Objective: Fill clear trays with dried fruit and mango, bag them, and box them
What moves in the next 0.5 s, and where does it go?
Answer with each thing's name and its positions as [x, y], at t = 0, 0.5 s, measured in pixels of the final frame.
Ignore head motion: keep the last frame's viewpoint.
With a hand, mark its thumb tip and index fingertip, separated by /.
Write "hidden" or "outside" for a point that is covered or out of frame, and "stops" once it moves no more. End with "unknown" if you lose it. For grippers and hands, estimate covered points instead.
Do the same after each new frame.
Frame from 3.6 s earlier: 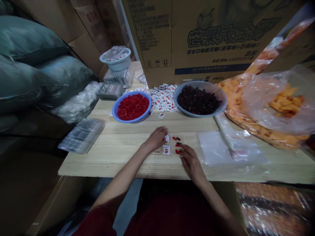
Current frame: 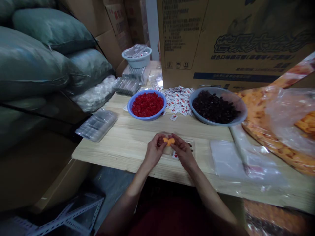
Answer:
left hand: [167, 143]/[166, 138] [163, 146]/[165, 146]
right hand: [173, 143]/[172, 133] [171, 148]/[164, 144]

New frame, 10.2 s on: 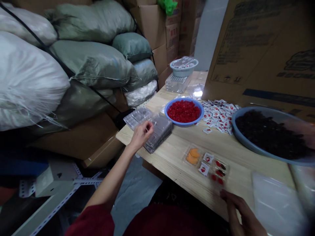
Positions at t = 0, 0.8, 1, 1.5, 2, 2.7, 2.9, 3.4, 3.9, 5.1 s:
clear tray with fruit and sachets: [206, 164] [206, 164] [206, 164] [205, 166] [214, 183] [193, 161] [193, 162] [207, 167] [223, 181] [224, 195]
orange mango pieces: [193, 156] [193, 156] [193, 156] [192, 161] [197, 175] [180, 163] [180, 164] [192, 168] [205, 180] [206, 193]
single clear lid: [157, 125] [211, 167] [209, 162] [206, 165] [216, 182] [195, 161] [195, 162] [209, 166] [225, 181] [226, 195]
clear packaging bag: hidden hidden hidden hidden hidden hidden hidden [280, 208] [283, 217] [265, 210]
left hand: [154, 128]/[154, 130] [195, 153]/[193, 144] [197, 148]/[196, 141] [195, 154]/[189, 152] [205, 176]/[204, 170] [187, 165]/[187, 159] [186, 166]/[187, 159] [201, 169]/[199, 161] [218, 183]/[211, 172] [219, 196]/[210, 182]

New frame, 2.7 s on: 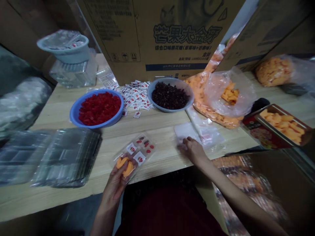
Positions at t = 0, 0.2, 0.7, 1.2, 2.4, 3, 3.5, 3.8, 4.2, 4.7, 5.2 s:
clear tray with fruit and sachets: [135, 153] [135, 154] [146, 150] [159, 151] [163, 161] [147, 155] [159, 158] [160, 160] [162, 158] [167, 159] [172, 157]
orange mango pieces: [125, 165] [125, 166] [136, 160] [149, 161] [154, 170] [135, 168] [149, 169] [149, 169] [153, 165] [157, 165] [162, 164]
single clear lid: [135, 153] [135, 154] [146, 149] [159, 150] [163, 160] [147, 155] [158, 158] [160, 160] [162, 158] [167, 158] [172, 157]
clear packaging bag: hidden hidden [188, 140] [190, 145] [183, 148] [186, 146] [183, 146] [181, 147] [178, 150] [178, 151] [178, 153]
left hand: [129, 163]/[127, 156] [128, 165]/[127, 157] [140, 157]/[138, 150] [154, 158]/[150, 151] [158, 167]/[152, 159] [140, 164]/[135, 156] [153, 167]/[147, 160] [154, 166]/[148, 160] [157, 162]/[153, 155] [162, 163]/[157, 156] [166, 161]/[161, 155]
right hand: [181, 147]/[182, 146] [182, 150]/[181, 149] [181, 147]/[184, 149] [182, 145]/[184, 151] [176, 145]/[174, 143] [176, 144]/[176, 146] [175, 144]/[175, 146] [172, 142]/[172, 144] [171, 144]/[170, 145] [171, 146]/[170, 149] [183, 162]/[180, 163]

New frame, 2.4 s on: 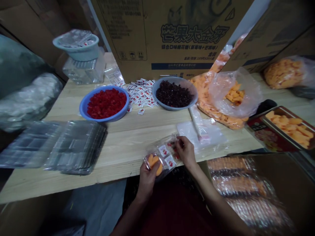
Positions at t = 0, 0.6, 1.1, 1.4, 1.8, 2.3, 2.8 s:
clear tray with fruit and sachets: [165, 156] [149, 149] [160, 154] [161, 155] [164, 154] [168, 154] [173, 154]
orange mango pieces: [155, 165] [137, 161] [150, 163] [150, 163] [154, 159] [158, 160] [164, 160]
single clear lid: [165, 155] [149, 149] [160, 153] [161, 154] [164, 153] [168, 154] [173, 153]
clear packaging bag: [185, 146] [187, 143] [185, 143] [182, 145] [180, 146] [179, 147] [179, 150]
left hand: [160, 161]/[154, 154] [143, 156]/[138, 150] [155, 161]/[149, 154] [156, 160]/[150, 154] [159, 157]/[155, 150] [163, 157]/[159, 151] [168, 156]/[163, 151]
right hand: [178, 142]/[176, 140] [178, 141]/[178, 143] [177, 141]/[177, 143] [174, 139]/[174, 141] [173, 140]/[172, 142] [173, 142]/[172, 145] [184, 158]/[181, 159]

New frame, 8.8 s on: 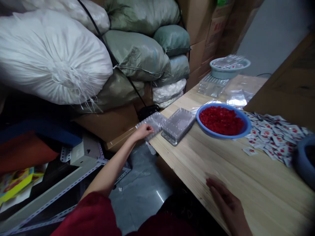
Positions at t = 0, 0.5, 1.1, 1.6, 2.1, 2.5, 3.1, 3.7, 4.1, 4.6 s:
clear compartment tray: hidden [153, 121] [213, 169] [251, 201] stops
dark dried fruit piece: hidden hidden hidden hidden hidden outside [283, 211] [288, 214] stops
red dried fruit piece: hidden hidden hidden hidden hidden [217, 124] [227, 126] [278, 215] [277, 212] [277, 212]
left hand: [155, 131]/[152, 134] [154, 131]/[153, 131] [215, 185]/[216, 190] [224, 128]/[225, 127] [227, 124]/[220, 122] [224, 126]/[221, 124] [239, 130]/[236, 128] [290, 223]/[297, 228] [243, 126]/[243, 123] [229, 131]/[228, 131]
right hand: [212, 190]/[208, 182] [221, 198]/[214, 189] [249, 204]/[244, 185] outside/[296, 234] outside outside [290, 218]/[281, 214] outside outside outside

